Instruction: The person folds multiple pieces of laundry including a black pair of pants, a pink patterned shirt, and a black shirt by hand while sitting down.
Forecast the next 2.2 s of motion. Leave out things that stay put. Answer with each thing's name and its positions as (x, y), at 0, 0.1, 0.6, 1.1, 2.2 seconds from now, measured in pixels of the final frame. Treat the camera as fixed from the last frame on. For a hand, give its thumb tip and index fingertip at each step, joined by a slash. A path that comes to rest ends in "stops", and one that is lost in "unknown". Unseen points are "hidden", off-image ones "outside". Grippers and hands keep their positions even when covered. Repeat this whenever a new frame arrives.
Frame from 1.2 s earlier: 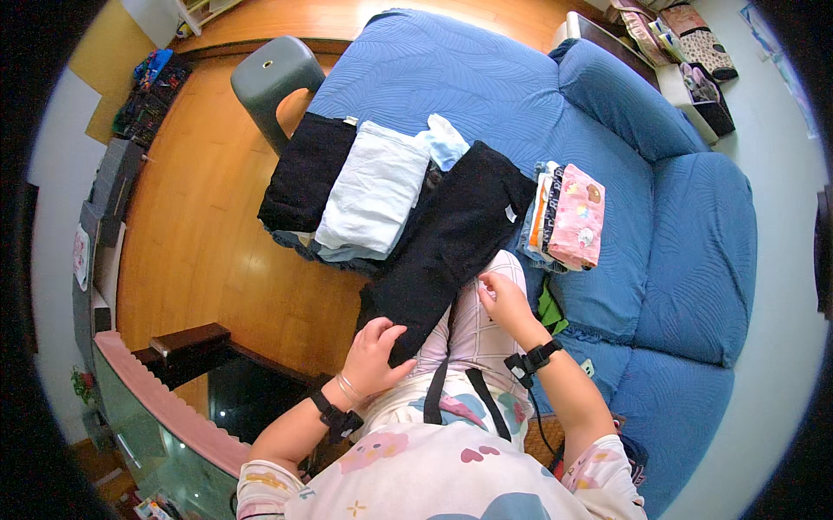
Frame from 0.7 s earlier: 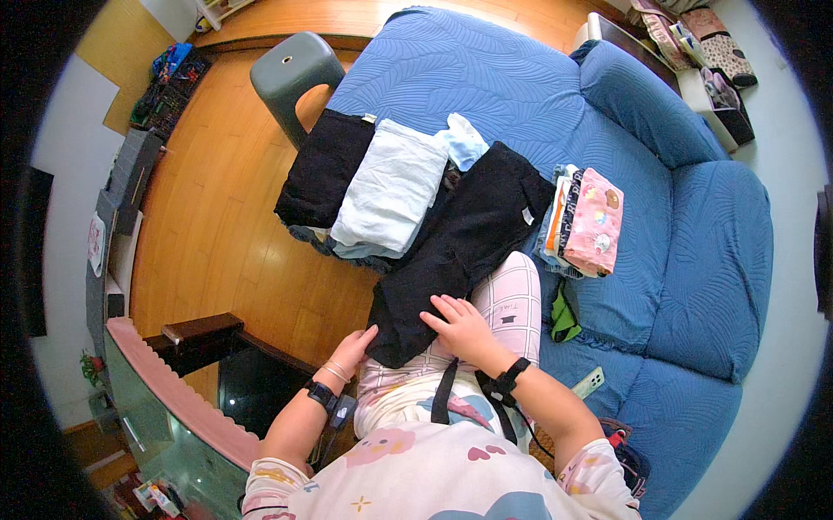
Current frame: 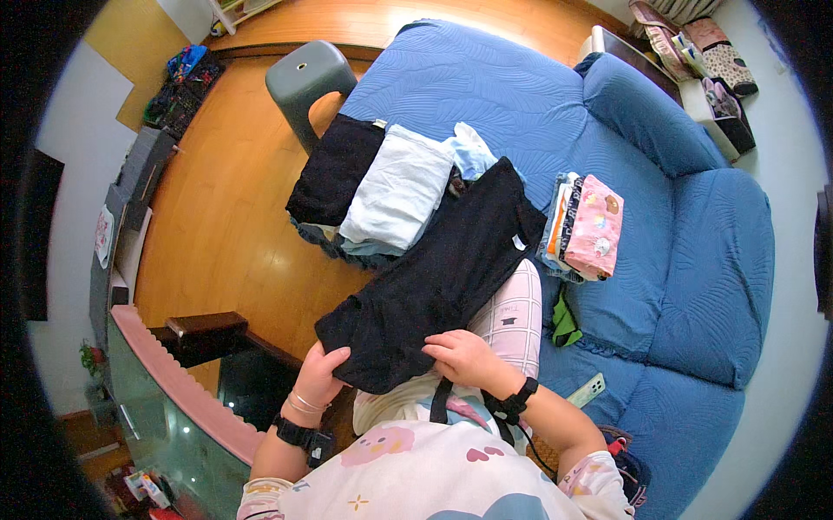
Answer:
black pants: (432, 279) (430, 279) (470, 247) (473, 241) (425, 259)
left hand: (348, 348)/(356, 326) (350, 349)/(356, 326) (402, 280)/(402, 280) (446, 298)/(443, 296) (371, 283)/(369, 254)
right hand: (437, 361)/(429, 348) (436, 361)/(428, 347) (454, 309)/(453, 317) (463, 300)/(457, 308) (516, 252)/(515, 248)

